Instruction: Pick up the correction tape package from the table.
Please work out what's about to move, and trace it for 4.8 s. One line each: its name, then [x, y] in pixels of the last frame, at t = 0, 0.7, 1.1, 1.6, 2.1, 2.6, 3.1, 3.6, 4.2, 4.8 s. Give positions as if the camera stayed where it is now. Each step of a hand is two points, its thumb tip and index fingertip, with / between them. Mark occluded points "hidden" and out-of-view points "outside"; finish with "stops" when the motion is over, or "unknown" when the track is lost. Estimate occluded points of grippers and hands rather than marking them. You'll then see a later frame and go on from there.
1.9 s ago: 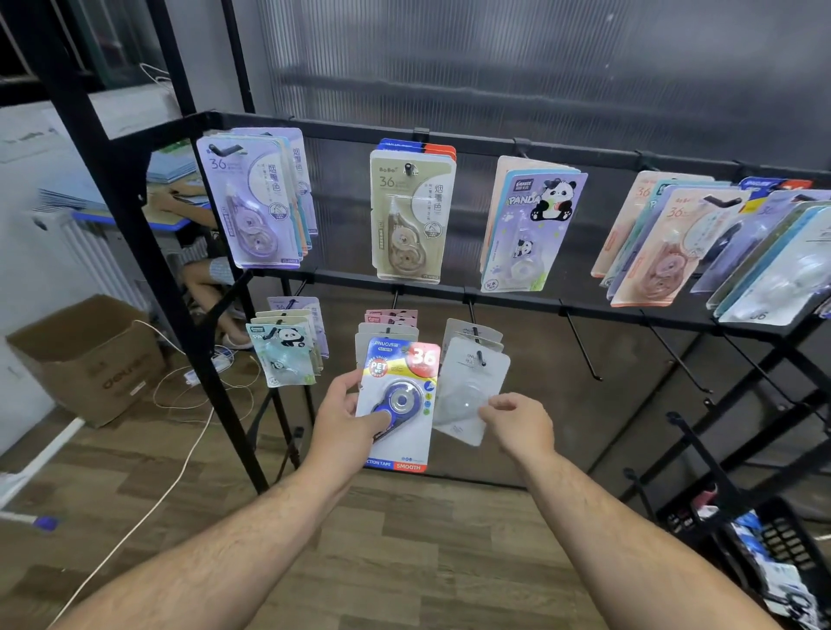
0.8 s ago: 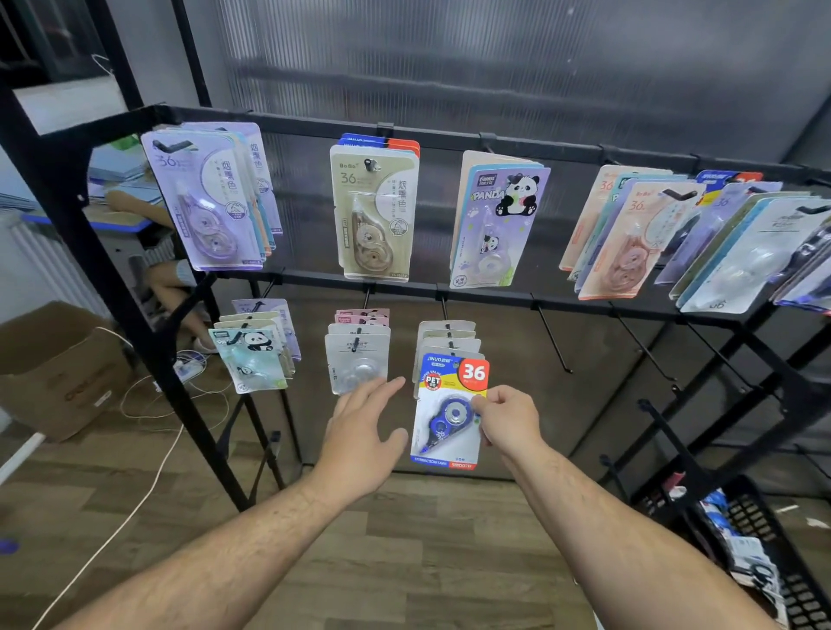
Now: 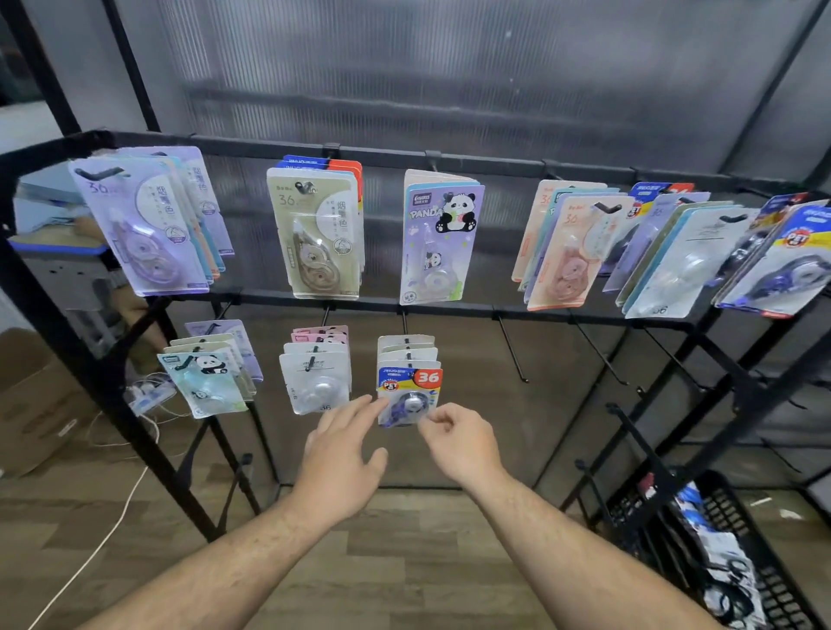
left hand: [382, 451]/[384, 395] [20, 582]/[21, 514] outside unknown
right hand: [422, 422]/[423, 426] [68, 537]/[75, 488] outside outside outside outside outside outside outside outside

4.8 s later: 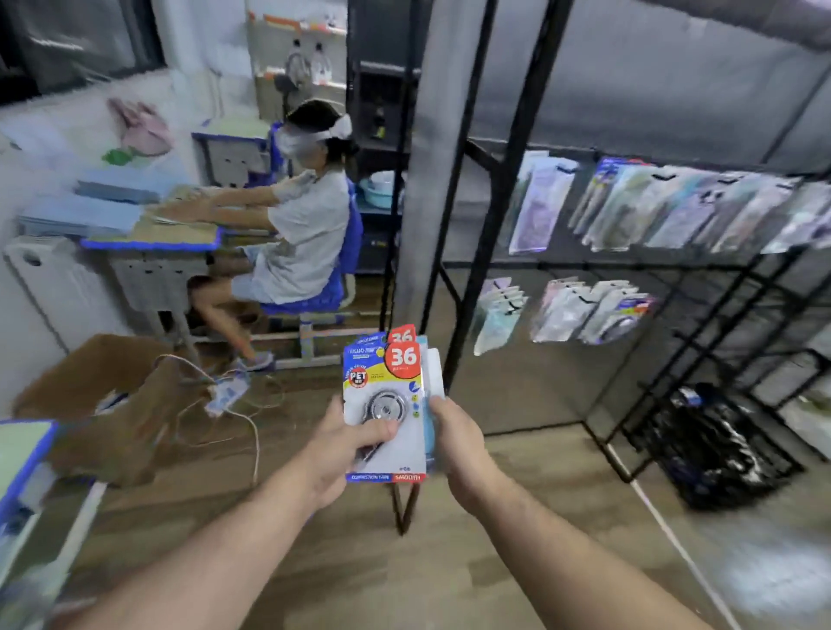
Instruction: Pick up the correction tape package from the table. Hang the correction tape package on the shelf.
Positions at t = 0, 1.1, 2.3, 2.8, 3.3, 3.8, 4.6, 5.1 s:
red and blue 36 package with grey correction tape: [386, 412] [730, 323] [797, 311] [804, 308] [788, 305] [821, 262] stops
red and blue 36 package with grey correction tape: [393, 336] [723, 295] [678, 312] [665, 321] [671, 320] [693, 320] [702, 325] [704, 324]
light blue correction tape package: [427, 405] hidden [737, 352] [738, 347] [756, 341] [785, 337] [758, 313] [770, 313]
white correction tape package: [436, 383] hidden hidden hidden hidden hidden [672, 322] [674, 322]
left hand: [404, 436]/[387, 397] [722, 358]/[693, 337] [698, 322]/[690, 319] [676, 324]/[669, 319] [685, 319]/[669, 319] [704, 318]/[687, 320] [670, 321]/[671, 320] [674, 323]/[668, 323]
right hand: [425, 404]/[408, 412] [722, 339]/[740, 352] [722, 322]/[713, 320] [720, 321]/[720, 321] [699, 317]/[706, 329] [709, 310]/[712, 318] [708, 331]/[705, 327] [710, 325]/[699, 332]

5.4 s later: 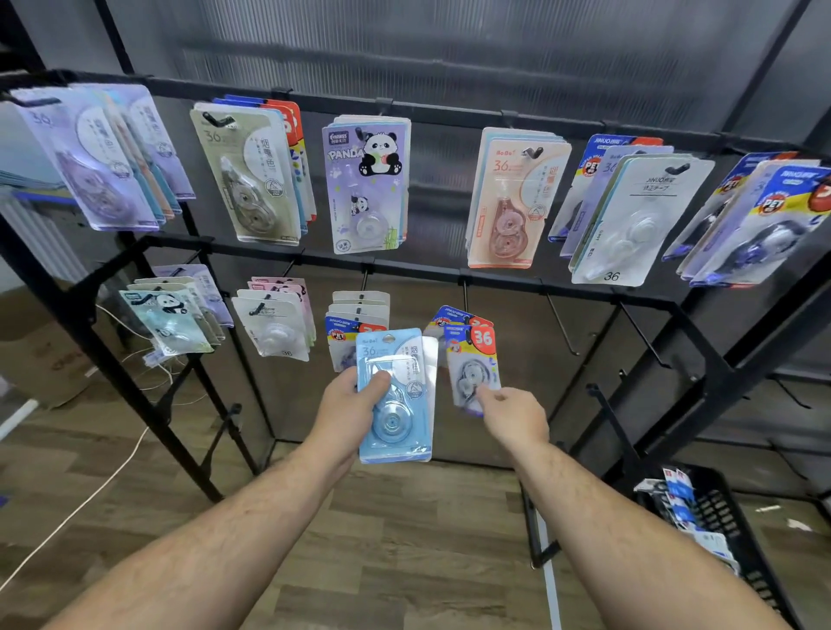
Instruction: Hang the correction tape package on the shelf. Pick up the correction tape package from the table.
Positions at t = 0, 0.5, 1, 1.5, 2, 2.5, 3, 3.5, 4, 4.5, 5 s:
red and blue 36 package with grey correction tape: [473, 365] [469, 327] [469, 327] [469, 327] [469, 327] [469, 327] [469, 327] [469, 327] hidden hidden hidden
light blue correction tape package: [393, 396] [439, 408] [465, 398] [463, 386] [471, 325] [471, 325] [471, 325] [471, 325] hidden hidden hidden
white correction tape package: [431, 377] [410, 353] [382, 379] [396, 391] [430, 398] [459, 393] [456, 379] [453, 363] [453, 363] hidden hidden
left hand: [384, 374]/[391, 374] [436, 385]/[421, 389] [374, 368]/[369, 367] [389, 376]/[382, 376] [422, 384]/[417, 379] [424, 389]/[426, 355] [423, 392]/[424, 359] [362, 427]/[347, 380] [64, 504]/[36, 444] outside outside
right hand: [483, 385]/[483, 408] [453, 396]/[456, 396] [488, 385]/[484, 387] [481, 374]/[494, 396] [459, 385]/[459, 396] [493, 384]/[498, 392] [495, 366]/[493, 381] [393, 413]/[389, 391] [107, 483]/[102, 435] outside outside

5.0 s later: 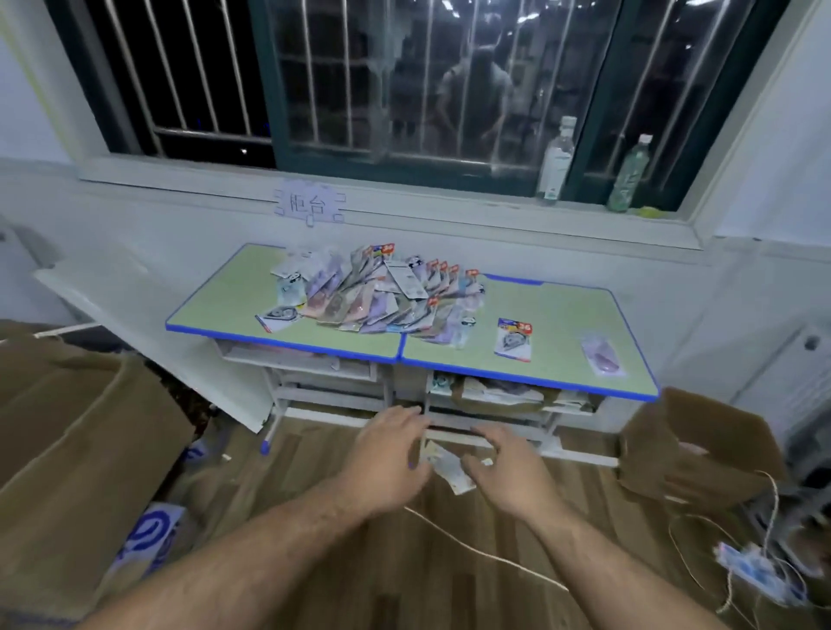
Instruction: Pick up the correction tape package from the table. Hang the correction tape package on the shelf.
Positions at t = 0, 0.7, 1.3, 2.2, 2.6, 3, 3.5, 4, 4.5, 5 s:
purple correction tape package: hidden [321, 252] [321, 250] [331, 229] [342, 209] [359, 217] [438, 291] outside hidden hidden
olive correction tape package: hidden hidden hidden [355, 233] [369, 218] hidden hidden hidden hidden hidden
left hand: [433, 455]/[435, 405] [363, 322]/[357, 300] [320, 283]/[316, 277] [333, 252]/[319, 253] [350, 217]/[352, 233] [382, 227]/[385, 236] [481, 303]/[469, 317] outside unknown
right hand: [461, 458]/[470, 425] [381, 314]/[388, 306] [343, 269]/[352, 271] [342, 251]/[352, 243] [349, 240]/[349, 233] [365, 247]/[375, 244] [450, 322]/[471, 330] outside unknown

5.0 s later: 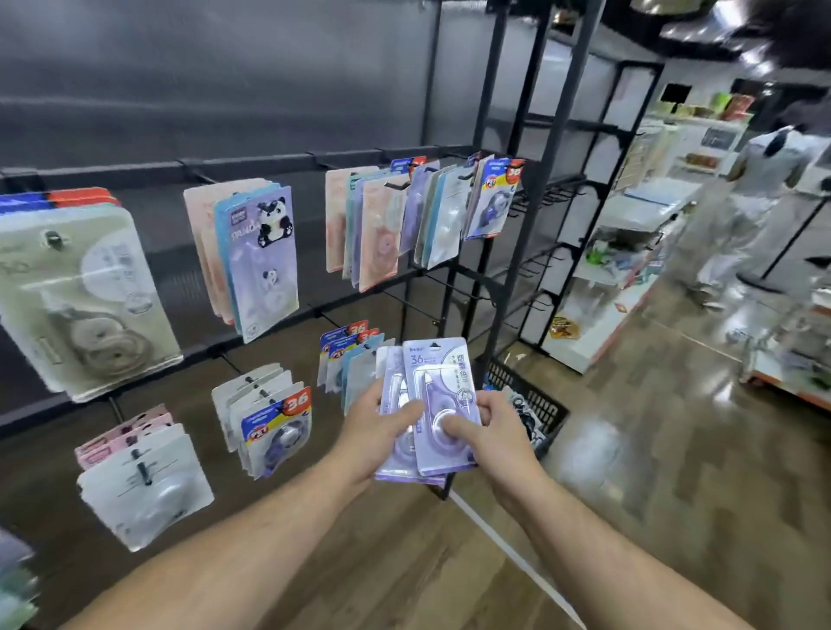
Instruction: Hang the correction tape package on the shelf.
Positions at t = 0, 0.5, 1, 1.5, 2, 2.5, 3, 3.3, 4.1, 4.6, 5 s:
purple correction tape package: [441, 405] [457, 348] [460, 352] [457, 356] [434, 342] [409, 297] stops
purple correction tape package: [396, 422] [411, 371] [422, 383] [423, 395] [429, 396] [444, 375] [434, 366] [427, 355] [401, 308] stops
white correction tape package: hidden [392, 320] [398, 340] [397, 353] [400, 359] [425, 366] [417, 375] [427, 376] [450, 360] [447, 360] [446, 355]
left hand: [421, 406]/[416, 381] [430, 354]/[421, 341] [446, 360]/[437, 349] [442, 376]/[433, 364] [449, 378]/[440, 367] [453, 361]/[442, 354] [432, 365]/[423, 352] [445, 366]/[402, 346] [457, 360]/[432, 352] [420, 371]/[409, 360] [425, 373]/[418, 361]
right hand: [442, 425]/[455, 408] [463, 348]/[462, 351] [470, 351]/[463, 352] [463, 354]/[463, 357] [453, 352]/[450, 350] [465, 349]/[469, 348] [454, 339]/[469, 340] [452, 332]/[459, 341] [466, 349]/[462, 337] [460, 350]/[461, 342] [459, 342]/[462, 340]

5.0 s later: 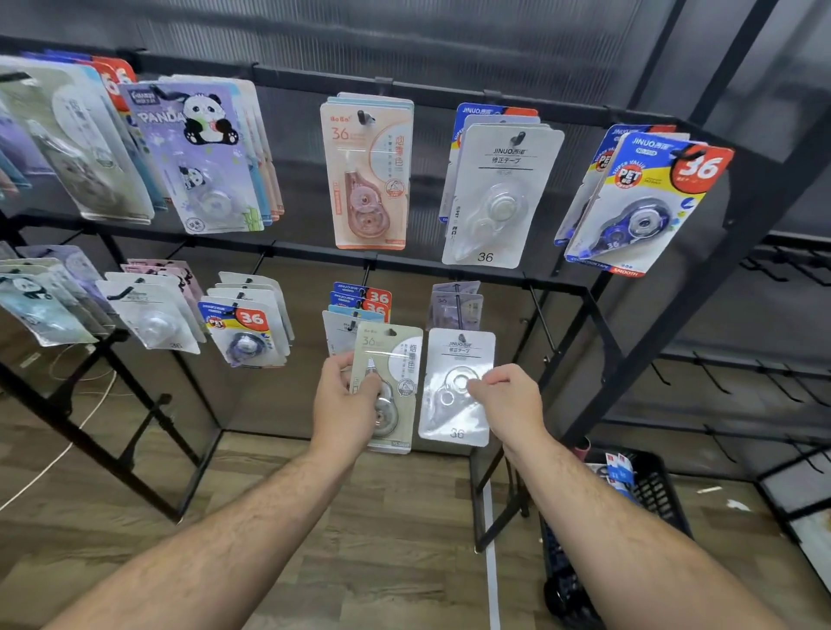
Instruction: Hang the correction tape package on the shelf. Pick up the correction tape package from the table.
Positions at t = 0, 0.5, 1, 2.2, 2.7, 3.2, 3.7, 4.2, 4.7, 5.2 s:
white correction tape package: [457, 386] [457, 319] [457, 319] [457, 319] hidden hidden hidden hidden hidden hidden
olive correction tape package: [386, 388] [439, 393] [462, 380] [454, 365] [450, 346] [450, 346] hidden hidden hidden hidden
left hand: [372, 376]/[366, 357] [427, 387]/[420, 369] [455, 380]/[447, 365] [449, 367]/[439, 366] [442, 436]/[431, 398] [166, 526]/[155, 476] outside outside unknown
right hand: [473, 381]/[482, 382] [485, 389]/[480, 382] [604, 374]/[649, 345] [658, 338]/[669, 340] [513, 430]/[510, 422] [212, 498]/[205, 459] outside outside outside unknown

